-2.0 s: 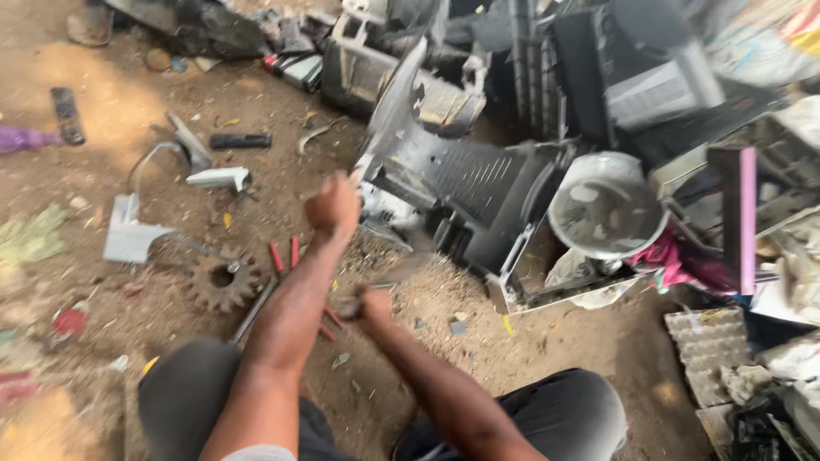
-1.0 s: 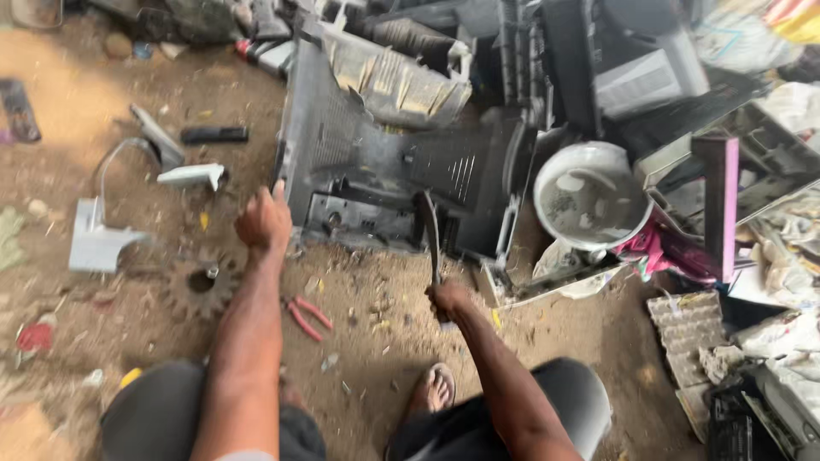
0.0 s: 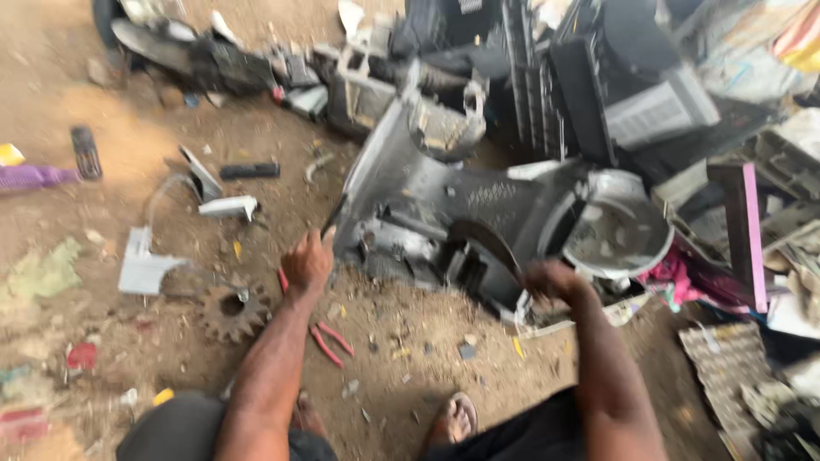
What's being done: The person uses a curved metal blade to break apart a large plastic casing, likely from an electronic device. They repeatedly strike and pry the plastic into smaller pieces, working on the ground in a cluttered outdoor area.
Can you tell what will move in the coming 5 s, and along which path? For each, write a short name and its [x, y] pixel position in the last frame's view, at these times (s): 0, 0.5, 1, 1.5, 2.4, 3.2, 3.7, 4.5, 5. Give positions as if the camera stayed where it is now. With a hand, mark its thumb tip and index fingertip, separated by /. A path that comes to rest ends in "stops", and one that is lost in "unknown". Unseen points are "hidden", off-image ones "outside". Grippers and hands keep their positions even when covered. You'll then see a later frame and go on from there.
curved metal blade: [497, 248] [390, 253] [418, 296] [516, 209] [464, 262] [451, 263] [537, 202] [538, 205] [422, 251]
large dark grey plastic casing: [442, 218] [374, 214] [369, 216] [402, 212] [407, 222] [392, 236] [383, 237] [388, 234] [384, 240]
left hand: [332, 229]/[317, 237] [280, 238]/[280, 253] [263, 248]/[257, 264] [295, 216]/[285, 220] [295, 235]/[285, 245] [295, 238]/[286, 251] [273, 232]/[265, 247] [278, 220]/[269, 233] [280, 217]/[270, 227]
right hand: [519, 271]/[516, 276] [364, 299]/[365, 301] [437, 336]/[444, 336] [462, 268]/[443, 274] [480, 301]/[488, 314] [466, 316]/[465, 320] [475, 296]/[478, 301] [479, 300]/[474, 306] [417, 287]/[422, 299]

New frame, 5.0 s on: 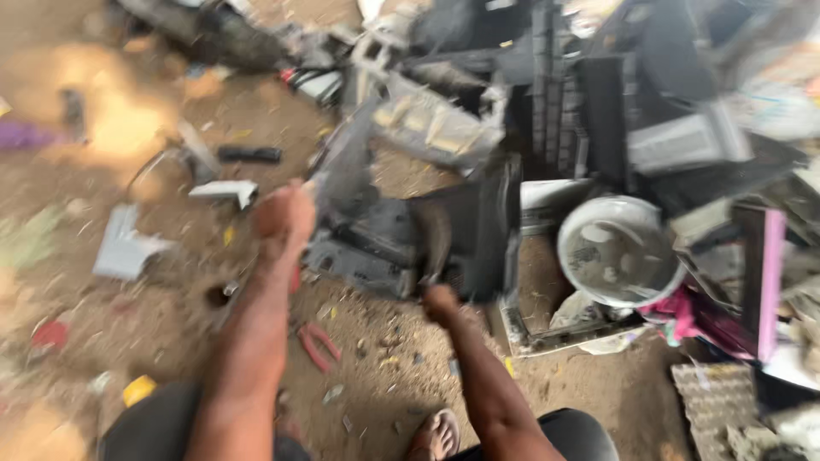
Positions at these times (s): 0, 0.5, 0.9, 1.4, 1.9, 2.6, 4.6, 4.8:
curved metal blade: [434, 246] [665, 248] [427, 207] [438, 239] [527, 173] [486, 225] [383, 378] [383, 378]
large dark grey plastic casing: [400, 230] [404, 221] [402, 223] [405, 222] [391, 222] [320, 220] [359, 241] [358, 237]
left hand: [298, 194]/[286, 203] [307, 200]/[296, 216] [308, 201]/[301, 209] [306, 195]/[297, 210] [282, 210]/[273, 225] [243, 225]/[239, 241] [298, 262]/[291, 286] [303, 267]/[303, 291]
right hand: [425, 282]/[429, 294] [498, 229]/[484, 239] [424, 256]/[429, 275] [430, 268]/[436, 279] [479, 251]/[467, 263] [473, 276]/[464, 294] outside [491, 396]/[479, 378]

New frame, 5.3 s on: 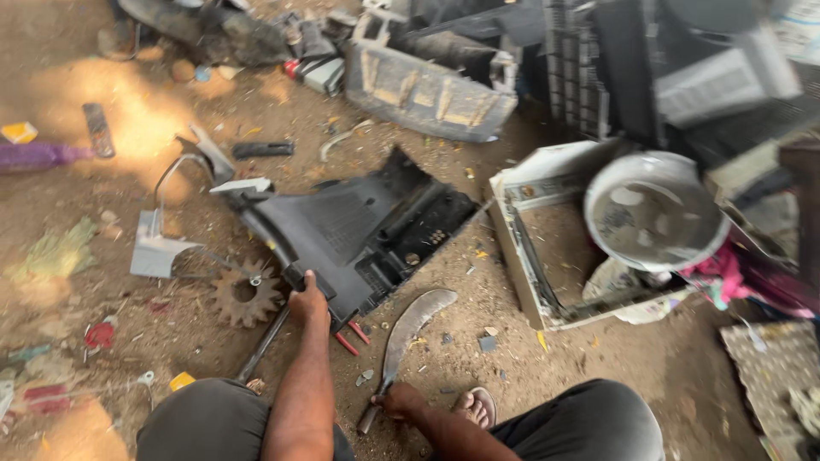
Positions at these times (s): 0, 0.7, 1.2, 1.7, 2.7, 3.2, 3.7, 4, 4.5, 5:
curved metal blade: [398, 343] [428, 318] [432, 261] [505, 171] [415, 244] [436, 266] [430, 219] [434, 207] [434, 277] [434, 278]
large dark grey plastic casing: [359, 237] [356, 224] [361, 223] [358, 222] [400, 204] [383, 206] [393, 201] [413, 196] [387, 215] [382, 232]
left hand: [311, 272]/[311, 290] [340, 275]/[318, 288] [339, 271]/[320, 276] [333, 271]/[318, 277] [378, 258]/[355, 259] [362, 251]/[328, 255] [371, 261]/[349, 263] [382, 260]/[363, 260] [363, 251]/[338, 253] [337, 221]/[285, 228]
right hand: [371, 402]/[395, 411] [436, 357]/[441, 363] [431, 329]/[433, 333] [474, 271]/[464, 278] [418, 277]/[425, 290] [448, 316]/[459, 305] [443, 236]/[433, 239] [457, 230]/[449, 221] [441, 334]/[455, 316] [451, 331]/[460, 342]

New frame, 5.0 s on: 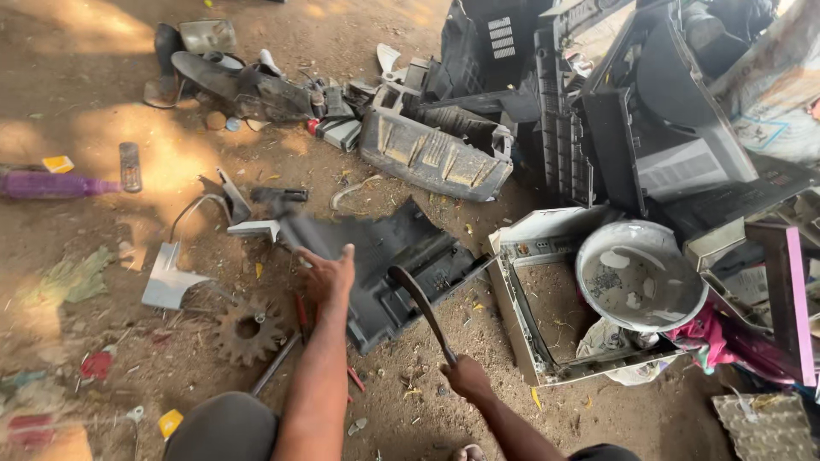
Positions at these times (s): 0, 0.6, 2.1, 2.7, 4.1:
curved metal blade: [428, 312] [442, 311] [420, 307] [414, 311] [449, 321]
large dark grey plastic casing: [382, 266] [396, 258] [435, 251] [433, 260] [331, 258]
left hand: [341, 253]/[292, 257] [342, 285]/[311, 298] [364, 276]/[334, 255] [397, 310]/[384, 292] [307, 329]/[264, 358]
right hand: [441, 368]/[449, 379] [465, 361]/[475, 353] [423, 381]/[431, 373] [412, 362]/[417, 375] [444, 384]/[446, 405]

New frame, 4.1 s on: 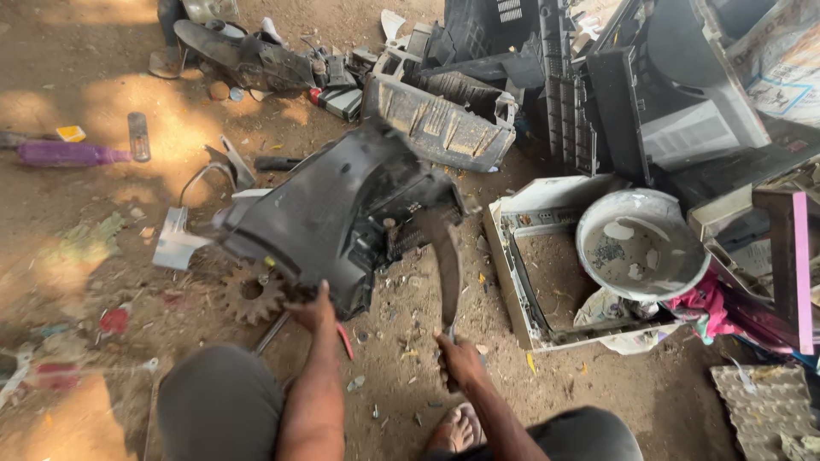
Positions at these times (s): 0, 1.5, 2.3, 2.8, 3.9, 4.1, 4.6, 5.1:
curved metal blade: [448, 279] [488, 308] [529, 206] [404, 266] [447, 296] [452, 283] [484, 314] [446, 291]
large dark grey plastic casing: [340, 218] [363, 205] [348, 201] [351, 201] [373, 236] [372, 224] [340, 202] [340, 196]
left hand: [316, 283]/[276, 308] [349, 259]/[338, 263] [336, 257]/[330, 265] [331, 251]/[321, 262] [347, 271]/[332, 274] [344, 261]/[333, 267] [320, 256]/[309, 269] [326, 251]/[313, 259]
right hand: [441, 336]/[442, 355] [431, 282]/[426, 283] [468, 279]/[448, 297] [411, 302]/[413, 327] [489, 335]/[494, 335] [498, 327]/[502, 324] [517, 367]/[523, 366] [440, 353]/[433, 369]

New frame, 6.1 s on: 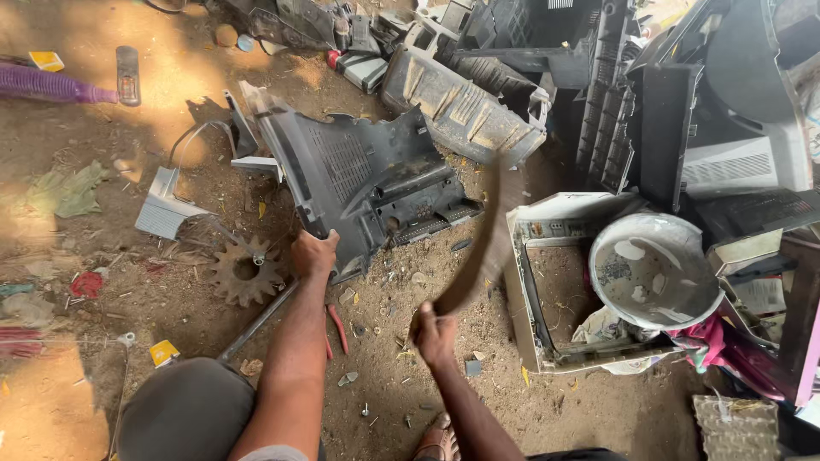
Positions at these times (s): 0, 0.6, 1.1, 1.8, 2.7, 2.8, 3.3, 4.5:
curved metal blade: [484, 250] [520, 226] [401, 256] [407, 260] [409, 265] [419, 267] [424, 286] [453, 352]
large dark grey plastic casing: [365, 182] [354, 177] [351, 165] [365, 187] [374, 199] [388, 200] [445, 226] [492, 245]
left hand: [332, 233]/[318, 236] [326, 227]/[313, 232] [329, 225]/[304, 231] [320, 222]/[293, 220] [333, 224]/[305, 216] [336, 225]/[312, 216] [395, 236]/[384, 230] [472, 303]/[471, 284]
right hand: [424, 300]/[417, 322] [440, 282]/[433, 307] [397, 316]/[400, 329] [402, 313]/[394, 318] [408, 319]/[413, 330] [423, 320]/[426, 331] [400, 339]/[398, 344] [441, 355]/[441, 355]

